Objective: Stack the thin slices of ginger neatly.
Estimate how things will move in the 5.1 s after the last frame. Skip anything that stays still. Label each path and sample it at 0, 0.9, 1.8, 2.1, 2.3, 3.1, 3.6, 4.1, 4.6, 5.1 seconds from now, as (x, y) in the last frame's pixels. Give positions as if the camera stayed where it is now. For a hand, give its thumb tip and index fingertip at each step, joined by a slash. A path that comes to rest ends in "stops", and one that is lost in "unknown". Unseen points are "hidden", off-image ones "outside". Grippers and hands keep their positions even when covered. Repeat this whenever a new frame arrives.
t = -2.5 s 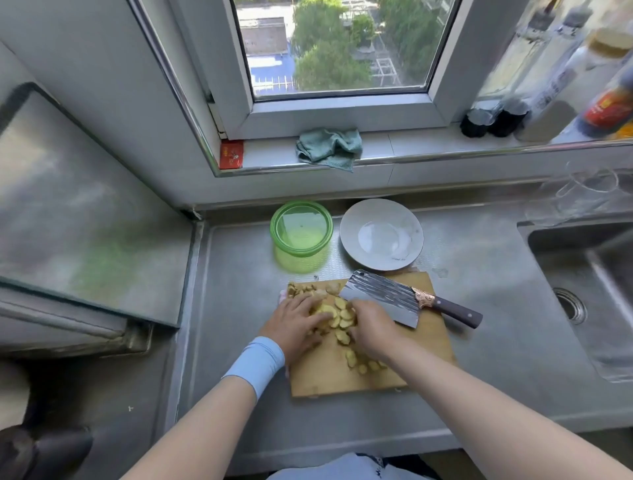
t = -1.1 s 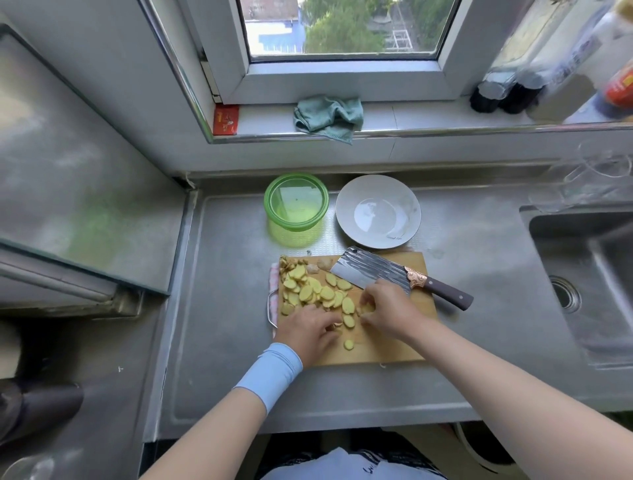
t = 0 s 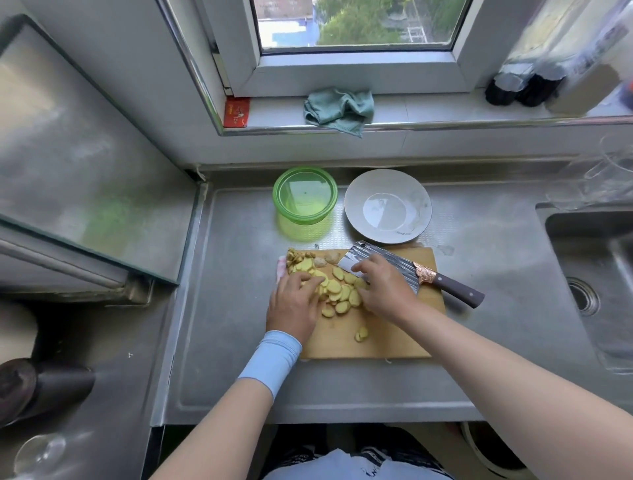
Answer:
left hand: (313, 297)/(320, 280) (323, 270)/(327, 273) (356, 332)/(358, 325) (359, 331)/(356, 312) (357, 336)/(356, 317) (359, 339)/(364, 314) (324, 292)/(326, 286) (340, 294)/(342, 277) (373, 343)/(371, 319) (374, 340)/(372, 318)
right hand: (360, 289)/(354, 274) (361, 324)/(354, 321) (362, 287)/(359, 286) (371, 313)/(366, 308) (368, 320)/(366, 315) (366, 341)/(360, 318) (350, 286)/(338, 280) (349, 288)/(354, 284) (380, 326)/(385, 328) (379, 331)/(380, 325)

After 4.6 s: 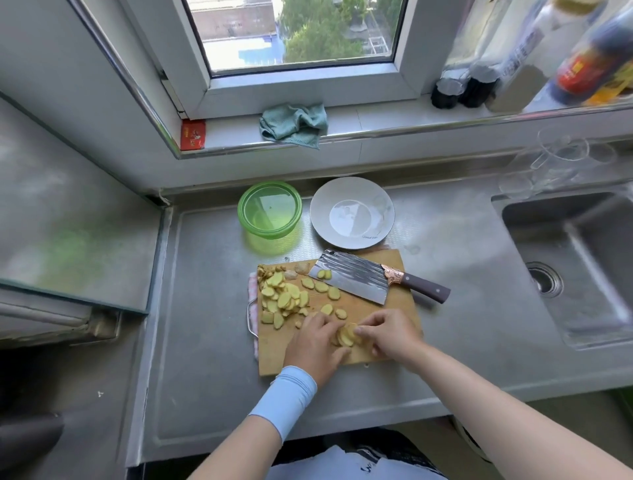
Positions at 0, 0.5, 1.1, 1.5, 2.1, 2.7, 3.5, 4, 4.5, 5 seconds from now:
left hand: (349, 350)/(345, 326) (349, 347)/(346, 325) (356, 348)/(348, 317) (338, 349)/(334, 320) (338, 340)/(336, 330) (339, 334)/(337, 323) (328, 319)/(326, 309) (331, 305)/(332, 302) (352, 308)/(352, 304) (357, 347)/(355, 322)
right hand: (354, 332)/(359, 333) (354, 337)/(353, 331) (358, 329)/(365, 326) (359, 331)/(361, 325) (344, 344)/(339, 323) (352, 337)/(347, 311) (358, 327)/(358, 329) (358, 326)/(358, 323) (356, 311)/(358, 310) (363, 324)/(363, 326)

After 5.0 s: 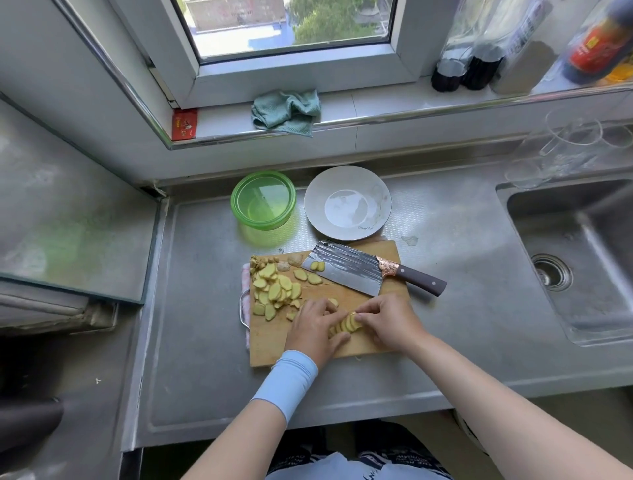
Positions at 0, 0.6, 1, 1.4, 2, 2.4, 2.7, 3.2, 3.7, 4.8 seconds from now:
small stack of ginger slices: (345, 324) (347, 327) (347, 327) (347, 327) (347, 327) (347, 327) (347, 327) (347, 327) (356, 319) (362, 321)
left hand: (348, 340)/(346, 315) (295, 293)/(299, 283) (265, 298)/(269, 288) (274, 281)/(280, 267) (340, 288)/(343, 288) (358, 312)/(356, 309) (351, 310)/(355, 306) (359, 312)/(357, 308) (353, 328)/(354, 319) (361, 302)/(364, 299)
right hand: (355, 316)/(354, 318) (330, 289)/(327, 281) (285, 304)/(265, 290) (284, 276)/(276, 274) (348, 287)/(350, 282) (361, 316)/(367, 310) (362, 316)/(365, 309) (364, 312)/(364, 311) (359, 318)/(365, 315) (365, 304)/(372, 303)

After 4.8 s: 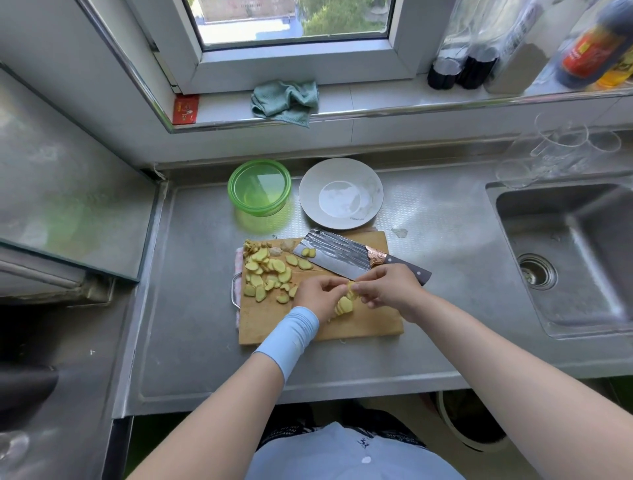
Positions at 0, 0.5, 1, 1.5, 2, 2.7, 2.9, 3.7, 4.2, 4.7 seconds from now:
small stack of ginger slices: (343, 306) (343, 306) (349, 310) (353, 306) (353, 305) (353, 305) (358, 306) (355, 304) (354, 306) (336, 311)
left hand: (347, 288)/(350, 285) (339, 293)/(343, 289) (342, 315)/(341, 310) (347, 314)/(346, 308) (347, 319)/(346, 312) (355, 307)/(353, 304) (366, 290)/(362, 284) (358, 312)/(361, 290) (360, 311)/(357, 297) (273, 276)/(277, 259)
right hand: (351, 290)/(358, 289) (353, 300)/(355, 298) (353, 305)/(356, 312) (365, 299)/(367, 300) (358, 304)/(353, 299) (377, 292)/(370, 282) (366, 285)/(369, 276) (367, 297)/(373, 291) (362, 302)/(367, 300) (295, 270)/(294, 269)

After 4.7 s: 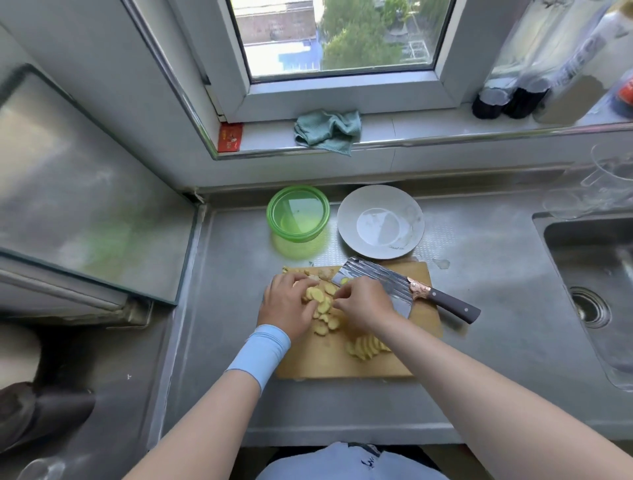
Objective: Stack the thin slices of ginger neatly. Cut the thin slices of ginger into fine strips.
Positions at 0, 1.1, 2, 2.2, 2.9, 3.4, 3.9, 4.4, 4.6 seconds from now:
cleaver with dark handle: (397, 286) (397, 286) (392, 292) (392, 291) (373, 263) (413, 281) (422, 327) (417, 328) (412, 327)
small stack of ginger slices: (367, 346) (367, 346) (367, 346) (367, 346) (367, 346) (367, 346) (404, 341) (392, 342) (392, 342)
left hand: (312, 306)/(316, 288) (289, 298)/(294, 288) (351, 298)/(362, 284) (333, 287)/(345, 273) (300, 302)/(327, 273) (356, 320)/(365, 313) (406, 349)/(403, 349) (373, 344)/(371, 333) (366, 352)/(366, 341)
right hand: (335, 301)/(333, 299) (344, 292)/(332, 275) (431, 302)/(420, 291) (427, 302)/(422, 299) (411, 275)/(407, 275) (443, 308)/(446, 297) (445, 362)/(438, 339) (438, 365)/(432, 343) (435, 364)/(427, 340)

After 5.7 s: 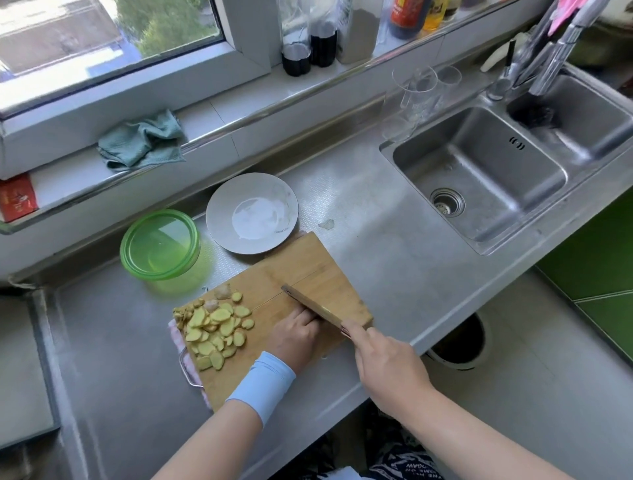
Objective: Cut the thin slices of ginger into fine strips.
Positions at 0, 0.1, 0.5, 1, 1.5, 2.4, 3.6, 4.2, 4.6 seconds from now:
right hand: (360, 363)/(349, 327) (362, 365)/(351, 329) (348, 329)/(340, 318) (359, 344)/(346, 324) (360, 339)/(347, 318) (365, 346)/(352, 326) (357, 338)/(347, 326) (368, 344)/(356, 333) (348, 330)/(341, 323)

